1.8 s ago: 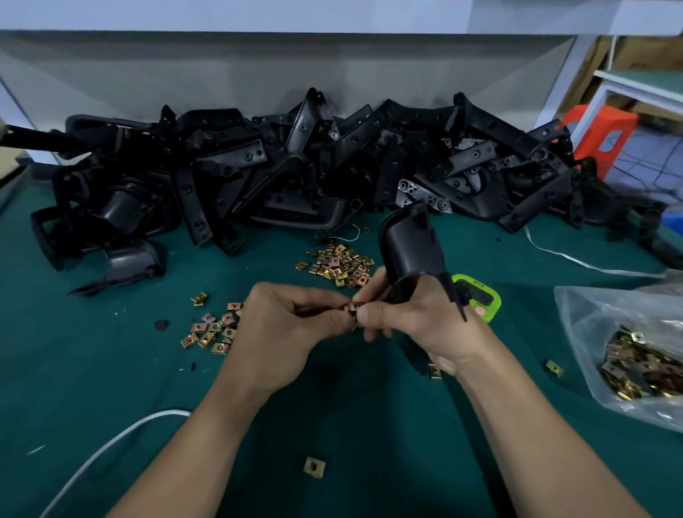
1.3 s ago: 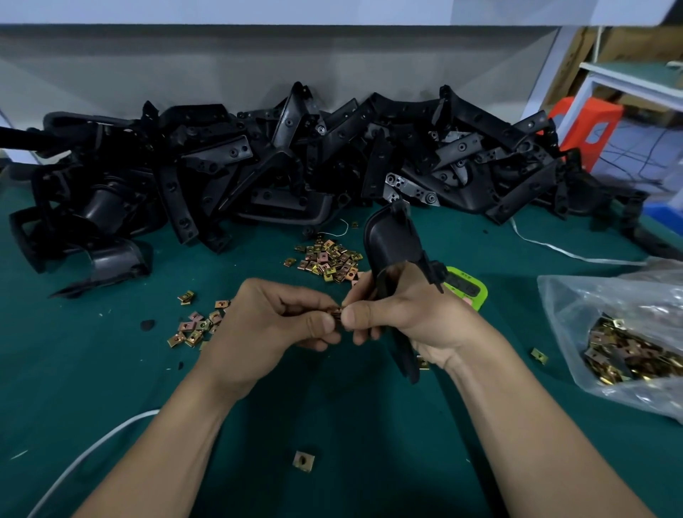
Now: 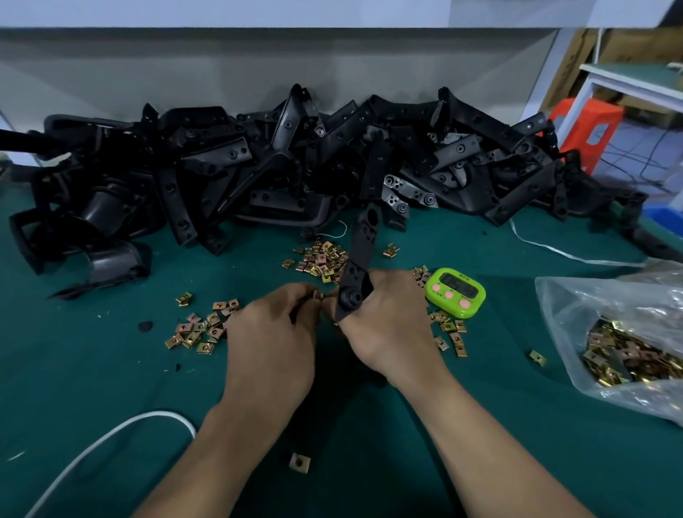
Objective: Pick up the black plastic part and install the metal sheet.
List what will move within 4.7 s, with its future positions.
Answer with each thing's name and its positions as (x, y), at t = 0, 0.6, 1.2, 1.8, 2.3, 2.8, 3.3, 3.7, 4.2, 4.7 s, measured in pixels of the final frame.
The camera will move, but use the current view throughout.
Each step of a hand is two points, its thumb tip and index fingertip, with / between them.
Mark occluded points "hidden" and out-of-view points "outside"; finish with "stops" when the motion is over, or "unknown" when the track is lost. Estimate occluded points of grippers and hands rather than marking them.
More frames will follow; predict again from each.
black plastic bracket: (361, 280) (382, 265) (376, 267) (374, 271) (365, 290) (357, 289) (400, 250) (381, 284) (377, 284) (369, 289)
small brass metal clip: (321, 297) (327, 317) (328, 297) (326, 298) (321, 291) (316, 285) (311, 278) (310, 275) (331, 289) (331, 287)
left hand: (307, 298)/(320, 296) (322, 323)/(330, 319) (320, 300)/(334, 299) (322, 302)/(328, 298) (289, 293)/(285, 290) (318, 315)/(326, 294) (300, 274)/(315, 283) (296, 270)/(306, 266) (326, 295)/(330, 279) (327, 293)/(329, 279)
right hand: (333, 303)/(362, 316) (329, 316)/(340, 311) (335, 299)/(345, 307) (331, 303)/(342, 312) (359, 302)/(354, 287) (351, 302)/(361, 301) (366, 279)/(360, 289) (373, 298)/(375, 299) (393, 298)/(386, 287) (398, 299)/(377, 287)

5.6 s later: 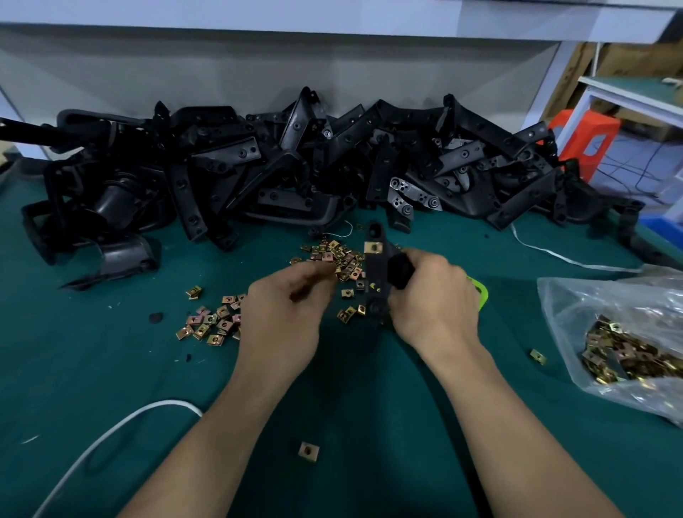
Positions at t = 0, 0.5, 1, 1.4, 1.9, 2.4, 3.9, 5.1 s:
black plastic bracket: (391, 271) (400, 267) (393, 273) (392, 274) (390, 275) (382, 281) (371, 284) outside
small brass metal clip: (372, 247) (385, 242) (377, 248) (374, 249) (370, 255) (361, 268) (351, 267) hidden
small brass metal clip: (347, 293) (347, 293) (343, 288) (360, 283) (363, 291) (361, 311) (355, 305) hidden
left hand: (323, 282)/(338, 266) (337, 311)/(346, 287) (345, 296)/(341, 283) (352, 282)/(359, 282) (359, 282)/(364, 303) (357, 297)/(358, 311) (348, 285)/(344, 261) outside
right hand: (399, 288)/(399, 282) (407, 283)/(406, 286) (399, 289)/(392, 275) (403, 294)/(398, 278) (409, 296)/(397, 278) (412, 297)/(397, 287) (386, 308)/(388, 298) outside

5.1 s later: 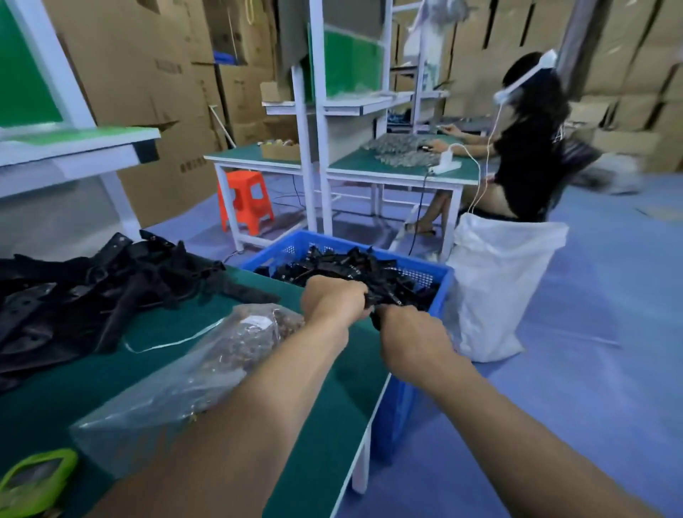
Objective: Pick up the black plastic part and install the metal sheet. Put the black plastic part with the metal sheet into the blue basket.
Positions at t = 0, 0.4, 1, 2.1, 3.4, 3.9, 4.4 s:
left hand: (364, 290)/(362, 294) (301, 246)/(302, 228) outside outside outside outside outside
right hand: (396, 334)/(386, 330) (339, 280)/(344, 283) (72, 361)/(52, 377) outside outside outside outside

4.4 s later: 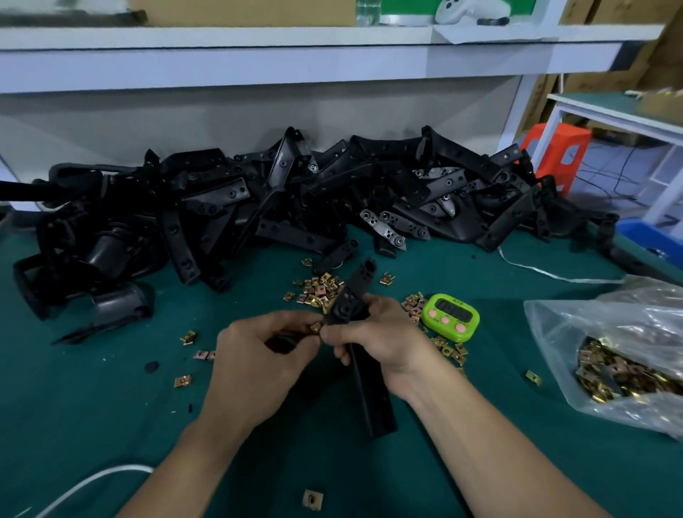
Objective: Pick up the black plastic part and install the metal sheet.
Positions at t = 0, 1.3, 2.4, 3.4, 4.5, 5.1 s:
black plastic bracket: (362, 352) (366, 359) (358, 358) (357, 336) (363, 308) (363, 308)
small brass metal clip: (316, 328) (321, 339) (307, 343) (294, 311) (303, 327) (303, 327)
left hand: (316, 338)/(328, 318) (318, 347)/(318, 333) (298, 357)/(290, 350) (290, 318)/(288, 306) (301, 324)/(304, 326) (296, 323)/(304, 325)
right hand: (318, 340)/(329, 329) (323, 346)/(335, 336) (308, 355)/(328, 339) (340, 322)/(353, 260) (301, 338)/(304, 355) (298, 340)/(302, 352)

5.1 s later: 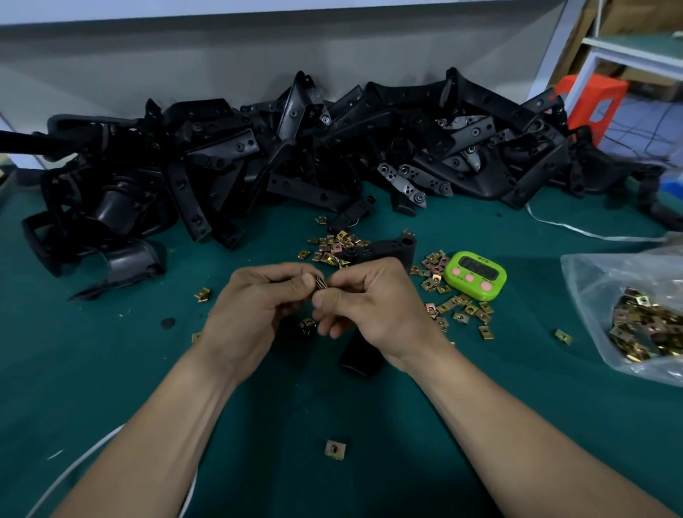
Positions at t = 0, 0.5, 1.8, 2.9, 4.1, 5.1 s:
black plastic bracket: (385, 262) (385, 262) (385, 262) (385, 262) (371, 295) (353, 272)
small brass metal clip: (320, 283) hidden hidden (339, 278) hidden (317, 268)
left hand: (314, 278)/(322, 280) (323, 294)/(328, 274) (281, 283)/(290, 273) (337, 284)/(352, 278) (294, 274)/(299, 302) (317, 271)/(325, 273)
right hand: (315, 297)/(319, 308) (321, 294)/(320, 277) (428, 303)/(431, 296) (345, 277)/(349, 275) (352, 274)/(396, 265) (348, 287)/(350, 246)

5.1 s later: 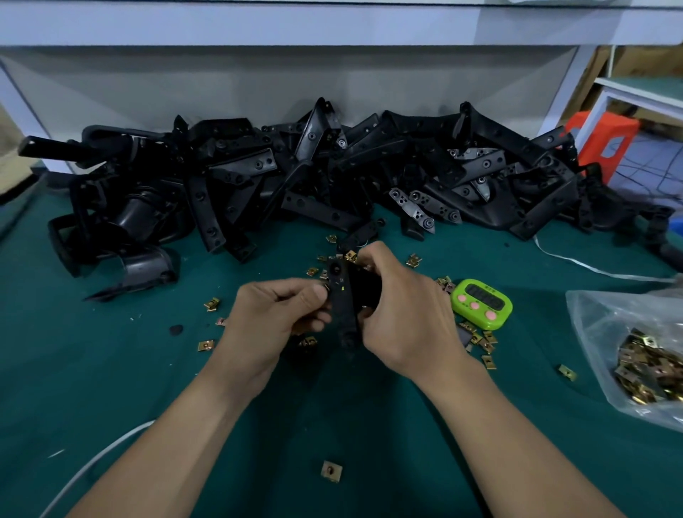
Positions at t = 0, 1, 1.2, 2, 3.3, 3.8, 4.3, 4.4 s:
black plastic bracket: (360, 293) (361, 301) (362, 303) (367, 292) (382, 289) (383, 289) (383, 295) (380, 299)
small brass metal clip: (326, 286) (323, 297) (328, 299) (343, 277) (363, 270) (360, 272) (357, 282) (352, 289)
small brass metal clip: hidden hidden hidden hidden (350, 304) (353, 309) (356, 319) (359, 329)
left hand: (325, 289)/(333, 292) (324, 315)/(327, 294) (330, 314)/(330, 297) (338, 282)/(332, 258) (343, 311)/(356, 290) (346, 305)/(351, 341) (358, 307)/(352, 342) (361, 315)/(352, 346)
right hand: (354, 307)/(358, 268) (361, 312)/(349, 271) (362, 315)/(346, 272) (363, 303)/(353, 266) (381, 299)/(378, 269) (381, 299)/(377, 268) (376, 304)/(362, 256) (378, 309)/(359, 259)

